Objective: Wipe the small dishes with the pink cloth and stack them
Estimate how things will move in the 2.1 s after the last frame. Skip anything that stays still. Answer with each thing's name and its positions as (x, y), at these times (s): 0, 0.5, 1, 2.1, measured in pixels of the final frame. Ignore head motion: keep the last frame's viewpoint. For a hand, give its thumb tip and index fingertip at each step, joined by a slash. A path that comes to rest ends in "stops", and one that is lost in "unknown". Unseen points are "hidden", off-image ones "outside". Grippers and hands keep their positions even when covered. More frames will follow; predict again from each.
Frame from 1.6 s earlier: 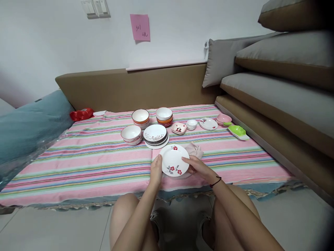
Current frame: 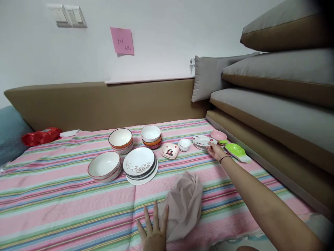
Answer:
left hand: (165, 246)/(166, 208) (167, 250)/(166, 208) outside/(166, 208) outside/(167, 207)

